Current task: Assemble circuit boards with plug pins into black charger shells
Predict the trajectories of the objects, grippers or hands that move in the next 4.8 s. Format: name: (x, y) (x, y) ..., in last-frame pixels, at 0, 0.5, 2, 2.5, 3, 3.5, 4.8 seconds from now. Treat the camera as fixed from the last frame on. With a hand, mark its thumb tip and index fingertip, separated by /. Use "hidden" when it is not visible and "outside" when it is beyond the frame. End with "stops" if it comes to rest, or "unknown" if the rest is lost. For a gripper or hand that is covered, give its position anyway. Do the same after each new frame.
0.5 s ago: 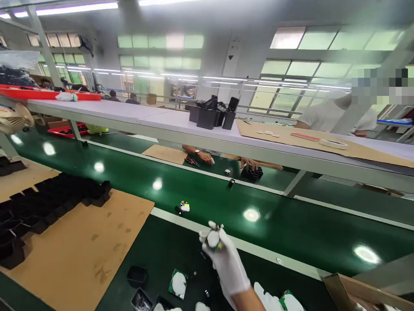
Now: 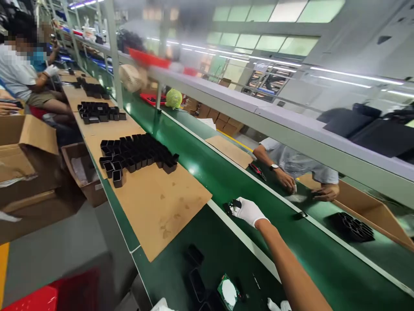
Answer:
black charger shell: hidden outside (230, 279) (238, 299) (237, 298) (239, 297) (234, 296)
circuit board with plug pins: (237, 205) (225, 222) (274, 288) outside (260, 304) (255, 306) (246, 299)
circuit board with plug pins: (230, 210) (217, 230) (230, 250) stops
right hand: (227, 199)/(230, 196) (219, 224)/(222, 220) (275, 308)/(268, 261) outside/(262, 288) outside/(251, 300) outside/(256, 303) (251, 287)/(244, 281)

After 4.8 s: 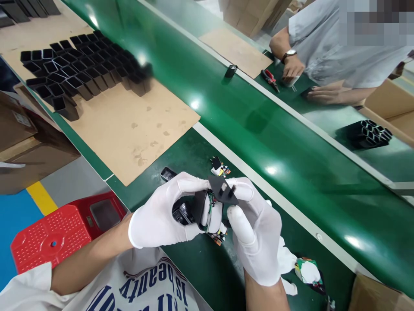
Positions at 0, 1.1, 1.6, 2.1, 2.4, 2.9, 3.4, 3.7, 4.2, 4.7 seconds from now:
black charger shell: (201, 210) (200, 214) (199, 213) (198, 213) (198, 214) (198, 213) (199, 215) (200, 220) (202, 218) (197, 213)
circuit board with plug pins: (214, 213) (224, 228) (217, 227) (215, 224) (215, 223) (212, 218) (213, 220) (213, 224) (214, 224) (208, 218)
left hand: (205, 225)/(217, 187) (202, 229)/(220, 190) (202, 229)/(220, 191) (201, 229)/(217, 192) (202, 234)/(215, 195) (208, 238)/(218, 194) (207, 230)/(219, 193) (209, 239)/(217, 197) (207, 234)/(216, 197) (206, 242)/(208, 191)
right hand: (223, 202)/(216, 197) (198, 264)/(229, 212) (198, 257)/(222, 205) (193, 258)/(215, 204) (199, 250)/(220, 202) (192, 237)/(210, 200) (219, 200)/(229, 195) (218, 205)/(232, 185) (220, 207)/(232, 192) (186, 221)/(203, 211)

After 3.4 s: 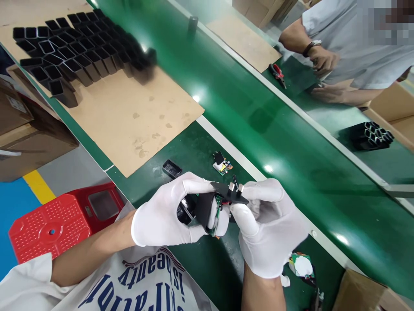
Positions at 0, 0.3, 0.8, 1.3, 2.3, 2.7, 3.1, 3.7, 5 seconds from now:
left hand: (211, 225)/(229, 188) (213, 233)/(226, 193) (211, 229)/(224, 192) (210, 237)/(215, 186) (209, 230)/(224, 186) (207, 232)/(225, 187) (208, 235)/(222, 187) (207, 233)/(222, 187) (204, 228)/(220, 188)
right hand: (226, 195)/(236, 190) (225, 201)/(243, 180) (227, 202)/(243, 188) (191, 215)/(210, 205) (192, 253)/(227, 209) (197, 257)/(234, 210) (194, 252)/(243, 199) (197, 242)/(226, 206) (199, 242)/(225, 195)

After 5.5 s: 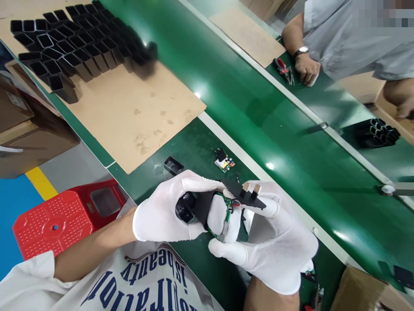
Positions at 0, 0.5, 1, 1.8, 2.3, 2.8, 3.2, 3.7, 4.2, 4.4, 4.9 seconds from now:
black charger shell: (204, 208) (203, 210) (204, 209) (205, 210) (205, 211) (204, 210) (204, 211) (203, 210) (206, 213) (205, 211) (189, 206)
circuit board with plug pins: (222, 215) (233, 223) (230, 222) (224, 219) (224, 220) (223, 218) (222, 218) (219, 215) (218, 215) (217, 212) (201, 208)
left hand: (205, 226)/(223, 186) (204, 226)/(223, 188) (204, 225)/(228, 189) (207, 229)/(227, 187) (206, 229)/(225, 189) (206, 226)/(226, 189) (209, 232)/(225, 188) (208, 232)/(216, 190) (205, 224)/(220, 192) (206, 218)/(219, 189) (198, 223)/(199, 188)
right hand: (202, 236)/(227, 194) (216, 251)/(242, 195) unknown

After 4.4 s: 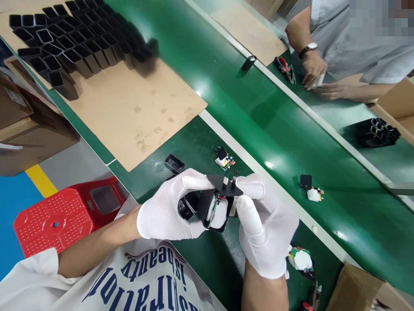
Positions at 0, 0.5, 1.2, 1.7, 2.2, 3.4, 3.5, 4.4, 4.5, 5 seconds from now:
black charger shell: (207, 209) (191, 203) (151, 236) (135, 203) (118, 160) (126, 159) (126, 159) (124, 146) (128, 144) (137, 145)
circuit board with plug pins: (219, 210) (203, 205) hidden hidden (123, 155) (127, 153) (128, 154) (133, 140) (136, 138) (142, 140)
left hand: (207, 215)/(221, 186) (200, 221)/(202, 186) (154, 246)/(143, 225) (137, 211)/(118, 186) (122, 181)/(122, 145) (136, 168)/(123, 148) (135, 170)/(124, 149) (139, 155)/(132, 135) (141, 152)/(134, 135) (146, 149)/(141, 140)
right hand: (232, 192)/(222, 193) (187, 210)/(204, 182) (167, 233)/(161, 206) (151, 199)/(138, 182) (124, 144)/(112, 114) (121, 163)/(114, 137) (121, 165)/(116, 140) (129, 142)/(126, 130) (131, 142)/(129, 130) (138, 144)/(140, 137)

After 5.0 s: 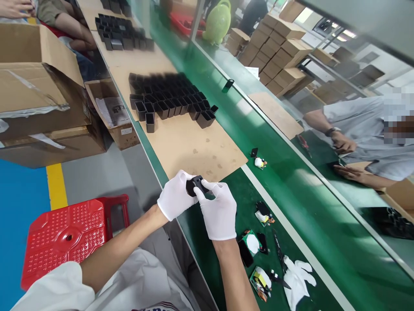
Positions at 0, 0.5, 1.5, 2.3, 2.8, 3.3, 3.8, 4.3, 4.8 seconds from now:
black charger shell: (193, 187) (190, 186) (187, 183) (191, 182) (193, 185) (289, 233) (305, 211) (301, 202) (291, 193)
circuit board with plug pins: (199, 183) (194, 181) (190, 179) (194, 177) hidden hidden hidden (302, 203) (295, 191)
left hand: (198, 191)/(194, 182) (192, 186)/(192, 184) (188, 190)/(189, 177) (178, 165)/(181, 163) (173, 164)/(180, 163) (182, 171)/(182, 168) (290, 222)/(299, 204) (294, 205)/(290, 197) (230, 211)/(244, 209)
right hand: (198, 187)/(200, 181) (196, 186)/(194, 182) (190, 184)/(190, 176) (196, 182)/(197, 177) (199, 182)/(199, 180) (276, 222)/(256, 200) (305, 200)/(302, 197) (302, 196)/(301, 199) (257, 219)/(261, 217)

